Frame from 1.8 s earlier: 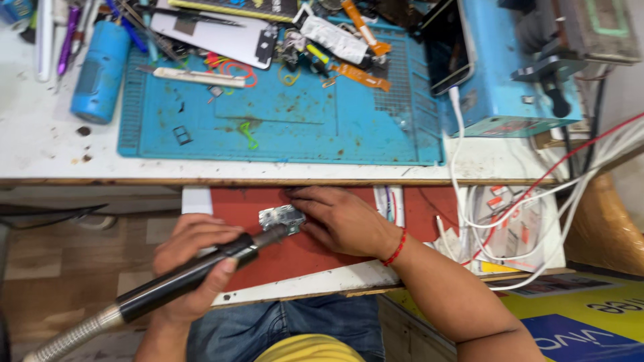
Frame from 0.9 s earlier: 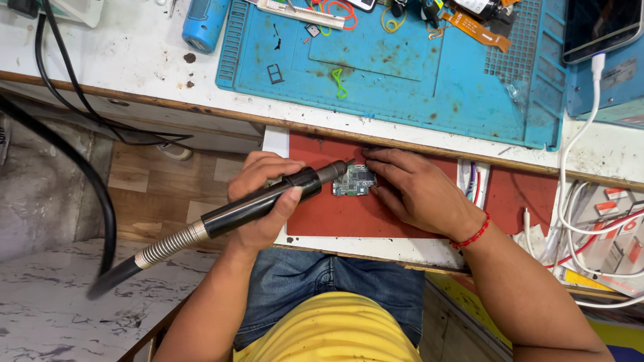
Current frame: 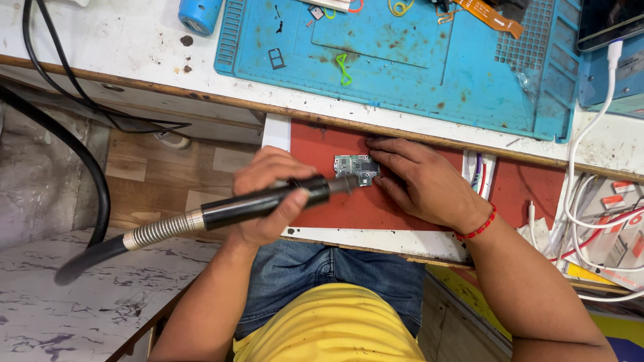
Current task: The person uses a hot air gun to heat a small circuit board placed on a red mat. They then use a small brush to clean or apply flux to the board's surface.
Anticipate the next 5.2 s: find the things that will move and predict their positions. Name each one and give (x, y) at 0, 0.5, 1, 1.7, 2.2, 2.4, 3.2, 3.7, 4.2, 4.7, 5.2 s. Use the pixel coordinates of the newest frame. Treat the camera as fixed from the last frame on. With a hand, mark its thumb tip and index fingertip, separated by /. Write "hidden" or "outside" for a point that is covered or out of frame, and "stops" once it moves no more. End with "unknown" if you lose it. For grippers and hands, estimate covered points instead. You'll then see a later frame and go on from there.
left hand: (307, 195)/(310, 175) (308, 193)/(308, 174) (314, 206)/(314, 183) (306, 190)/(304, 169) (307, 197)/(309, 179) (306, 193)/(307, 174) (318, 198)/(316, 174) (304, 193)/(303, 172) (306, 195)/(305, 175) (310, 194)/(307, 171) (311, 204)/(309, 178)

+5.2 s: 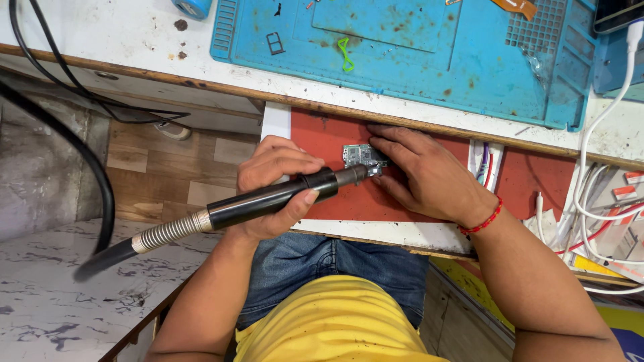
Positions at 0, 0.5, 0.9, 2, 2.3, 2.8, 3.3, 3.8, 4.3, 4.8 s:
black hot air gun: (267, 200) (273, 202) (262, 194) (251, 193) (251, 197) (255, 193) (259, 200) (258, 199) (259, 197) (262, 194)
left hand: (314, 194)/(312, 168) (323, 204)/(321, 175) (312, 191)/(310, 162) (299, 177)/(297, 156) (298, 187)/(302, 167) (302, 188)/(306, 167) (307, 197)/(308, 172) (306, 191)/(307, 171) (307, 188)/(309, 169) (310, 182)/(309, 160)

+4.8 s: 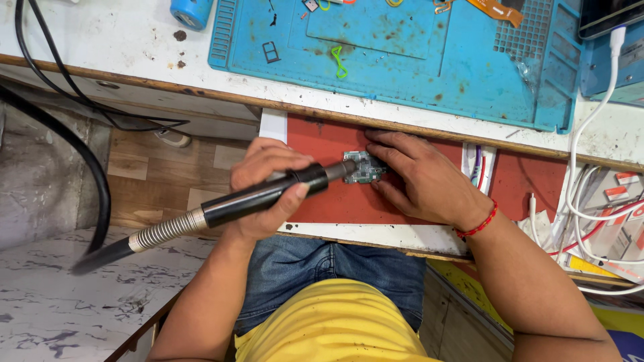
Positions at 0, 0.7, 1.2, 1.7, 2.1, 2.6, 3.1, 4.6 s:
black hot air gun: (260, 197) (259, 196) (266, 199) (264, 204) (254, 199) (253, 209) (256, 210) (262, 197)
left hand: (308, 185)/(307, 163) (308, 182)/(302, 159) (317, 194)/(313, 165) (314, 200)/(312, 173) (303, 191)/(300, 167) (304, 210)/(307, 186) (305, 210)/(305, 185) (311, 191)/(307, 164)
right hand: (379, 185)/(369, 146) (384, 174)/(370, 143) (380, 177)/(370, 146) (379, 177)/(371, 148) (394, 182)/(389, 154) (385, 194)/(388, 159) (390, 188)/(395, 153) (391, 185)/(394, 154)

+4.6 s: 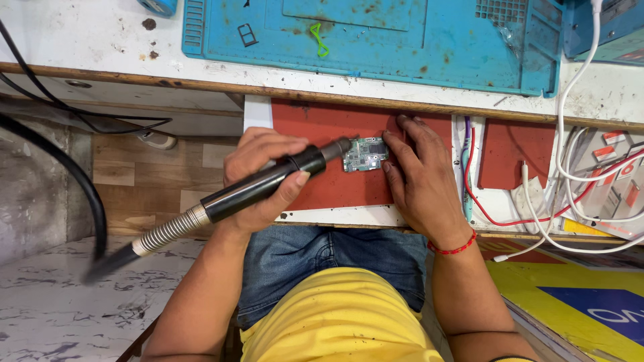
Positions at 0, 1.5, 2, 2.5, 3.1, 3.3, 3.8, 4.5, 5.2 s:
black hot air gun: (258, 186) (266, 199) (269, 200) (270, 201) (248, 190) (246, 185) (253, 192) (251, 189) (247, 191)
small green circuit board: (364, 154) (364, 154) (364, 154) (364, 154) (366, 153) (368, 157) (363, 151) (358, 144) (356, 142)
left hand: (308, 175)/(301, 148) (317, 198)/(316, 170) (322, 205)/(320, 175) (322, 206)/(320, 175) (295, 180)/(296, 158) (291, 173)/(291, 154) (302, 183)/(300, 160) stops
right hand: (386, 164)/(387, 133) (383, 168)/(381, 136) (382, 168)/(380, 137) (383, 169)/(381, 137) (388, 166)/(383, 126) (381, 176)/(364, 133) (372, 173)/(353, 133) (371, 167)/(354, 124) (383, 158)/(371, 126)

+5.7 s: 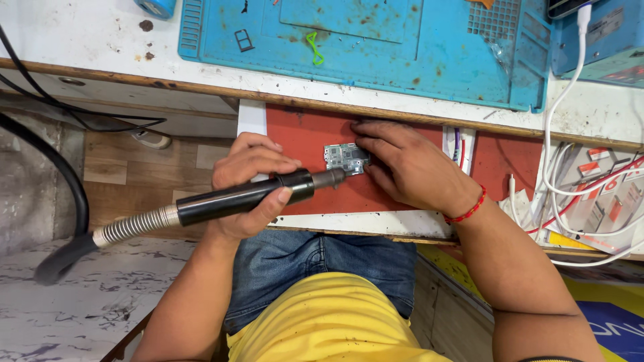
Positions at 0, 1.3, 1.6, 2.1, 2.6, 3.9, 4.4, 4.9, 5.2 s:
left hand: (289, 194)/(289, 170) (299, 192)/(299, 166) (297, 202)/(297, 175) (292, 187)/(290, 165) (281, 179)/(279, 162) (294, 195)/(293, 172) (288, 197)/(290, 173) (288, 197)/(287, 171) (284, 186)/(283, 164)

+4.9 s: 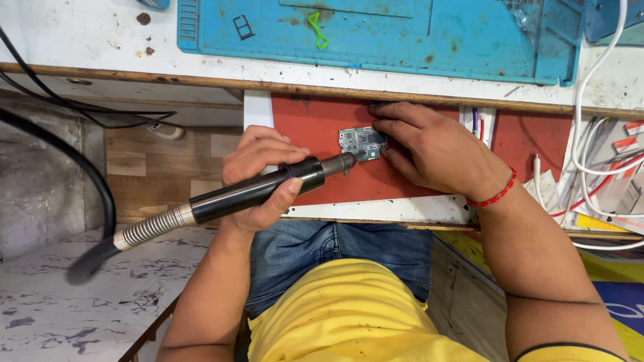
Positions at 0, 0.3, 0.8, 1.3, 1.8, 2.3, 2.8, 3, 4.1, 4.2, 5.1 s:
black hot air gun: (252, 192) (248, 190) (245, 190) (247, 188) (253, 186) (252, 182) (253, 181) (243, 182) (253, 191) (246, 183) (255, 194)
left hand: (299, 185)/(298, 159) (295, 175)/(293, 152) (294, 171)/(290, 150) (297, 172)/(293, 149) (302, 166)/(293, 141) (301, 163)/(294, 140) (302, 166)/(297, 144) (291, 159)/(285, 139) (298, 181)/(297, 159) (294, 166)/(290, 146) (303, 186)/(302, 161)

